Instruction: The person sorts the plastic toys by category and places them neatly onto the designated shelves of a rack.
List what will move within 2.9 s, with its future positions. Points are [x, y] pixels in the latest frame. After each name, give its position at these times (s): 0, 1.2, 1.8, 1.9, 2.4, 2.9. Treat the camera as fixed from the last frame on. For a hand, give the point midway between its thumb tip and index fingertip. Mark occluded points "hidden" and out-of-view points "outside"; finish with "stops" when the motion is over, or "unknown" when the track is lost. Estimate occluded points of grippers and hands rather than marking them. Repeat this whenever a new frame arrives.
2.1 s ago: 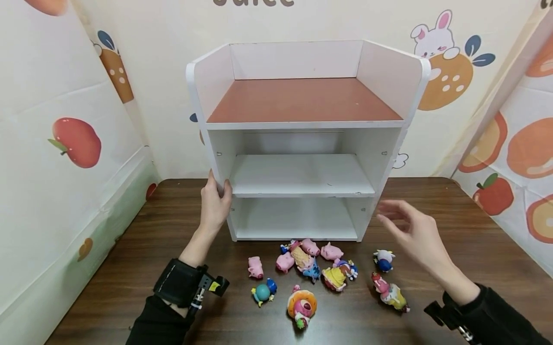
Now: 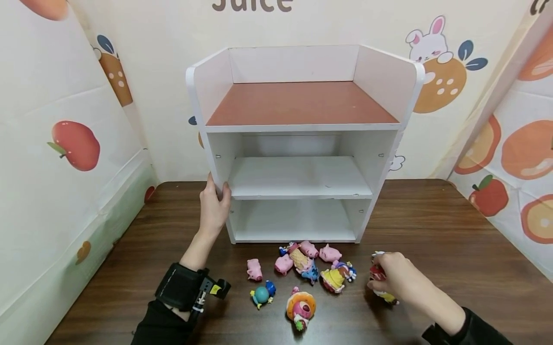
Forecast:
pink bear ice cream cone toy: [382, 285] [373, 260] [379, 227] [380, 221] [392, 171] [393, 122]
right hand: [374, 283] [370, 262] [379, 229] [382, 221] [394, 174] [395, 122]

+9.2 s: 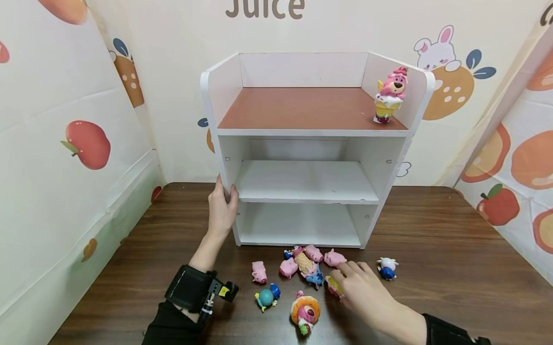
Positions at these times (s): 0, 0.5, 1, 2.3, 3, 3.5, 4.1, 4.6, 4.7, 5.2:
yellow cone toy with white and red topping: [334, 286] hidden hidden [333, 292] [347, 296] [350, 297] [343, 291] [337, 291] stops
right hand: [338, 290] [331, 286] [330, 285] [333, 299] [347, 301] [347, 301] [342, 298] [340, 293] [341, 293] [338, 289]

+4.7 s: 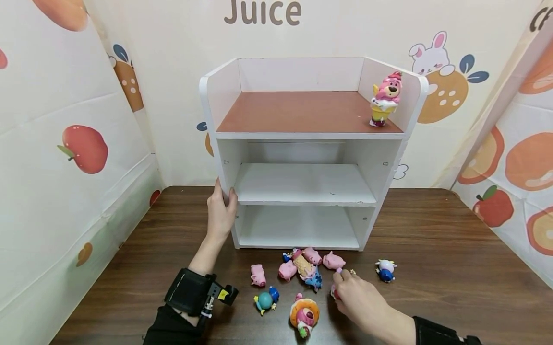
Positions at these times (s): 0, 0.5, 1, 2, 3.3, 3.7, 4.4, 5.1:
yellow cone toy with white and red topping: [335, 291] [338, 288] [338, 286] [336, 285] [350, 255] [357, 221] [349, 138] [341, 104]
right hand: [339, 294] [337, 290] [336, 285] [331, 291] [344, 261] [348, 229] [341, 144] [337, 103]

